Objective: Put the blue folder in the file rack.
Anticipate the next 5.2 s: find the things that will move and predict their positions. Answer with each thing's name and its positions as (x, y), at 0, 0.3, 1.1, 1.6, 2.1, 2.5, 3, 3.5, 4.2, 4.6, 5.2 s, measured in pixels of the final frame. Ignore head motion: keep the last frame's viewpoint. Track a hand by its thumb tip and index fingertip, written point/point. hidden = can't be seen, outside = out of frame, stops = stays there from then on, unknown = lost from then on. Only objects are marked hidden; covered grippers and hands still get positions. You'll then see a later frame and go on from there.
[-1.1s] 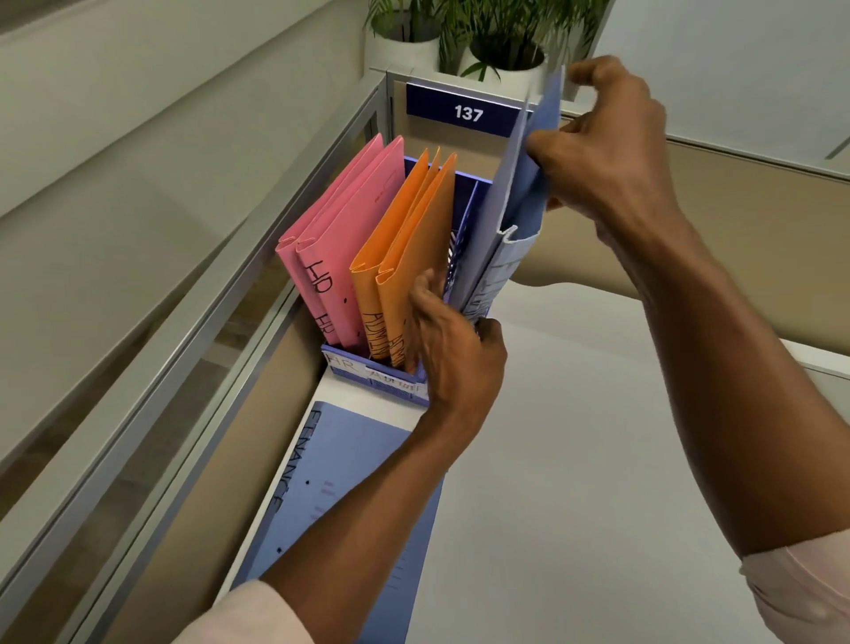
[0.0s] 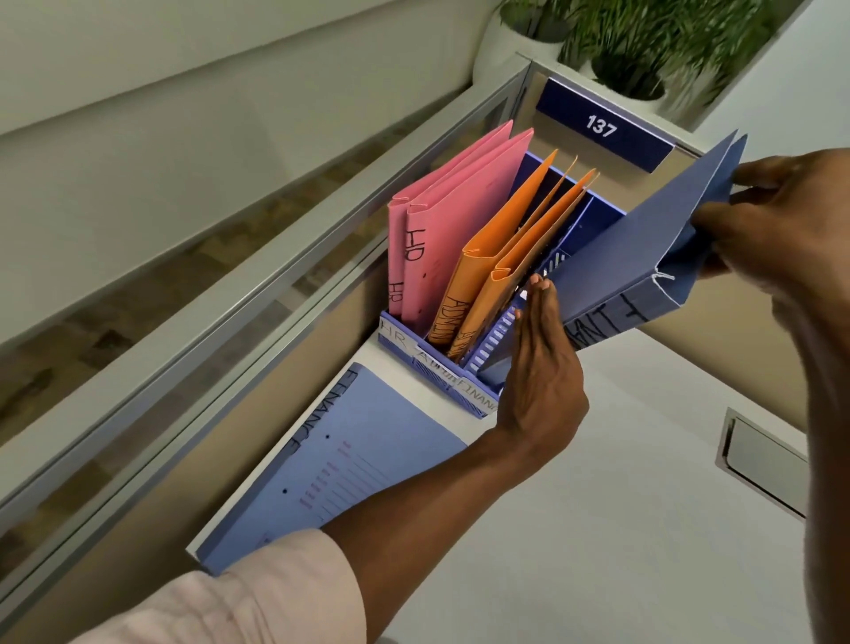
blue finance folder: (618, 266) (580, 275) (546, 280) stops
blue finance folder: (339, 471) (339, 471) (339, 471) (340, 518) (370, 531) (464, 559) (575, 506) (600, 353) (680, 282) (659, 289) (613, 286)
left hand: (554, 354)/(533, 287) (542, 371)/(509, 325) (366, 416)/(353, 420) (321, 479)/(290, 450) (344, 502)/(329, 487) (424, 602)/(412, 537) (528, 600)/(454, 461) (530, 454)/(492, 363) (605, 386)/(517, 378) (570, 369)/(535, 349) (553, 389)/(513, 355)
right hand: (692, 229)/(695, 186) (630, 265)/(628, 222) (503, 493)/(488, 481) (404, 547)/(426, 544) (429, 540)/(435, 555) (489, 528)/(471, 544) (638, 416)/(628, 385) (680, 262)/(666, 240) (810, 166)/(731, 166) (781, 176)/(709, 179) (720, 167)/(672, 191)

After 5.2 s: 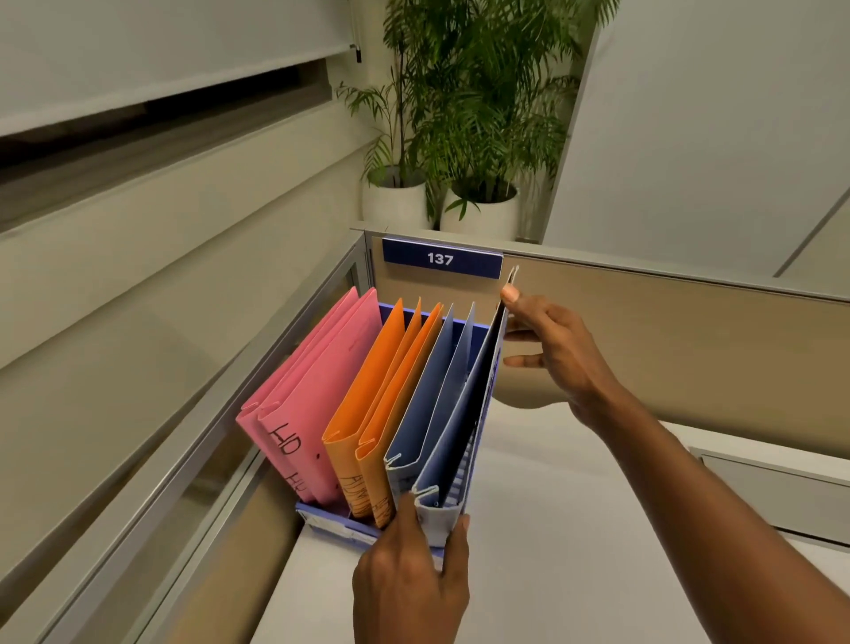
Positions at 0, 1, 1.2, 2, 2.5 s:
blue finance folder: (462, 432) (456, 439) (430, 452) stops
pink HR folder: (279, 392) (279, 392) (279, 392) (325, 363) (319, 365)
pink HR folder: (316, 405) (316, 405) (316, 405) (348, 372) (342, 371)
left hand: (475, 546)/(423, 520) (438, 504)/(399, 479) (360, 473)/(298, 411) (337, 519)/(301, 412) (320, 536)/(292, 415)
right hand: (506, 293)/(493, 313) (487, 374)/(505, 359) (426, 462)/(457, 397) (359, 544)/(376, 436) (355, 542)/(380, 434)

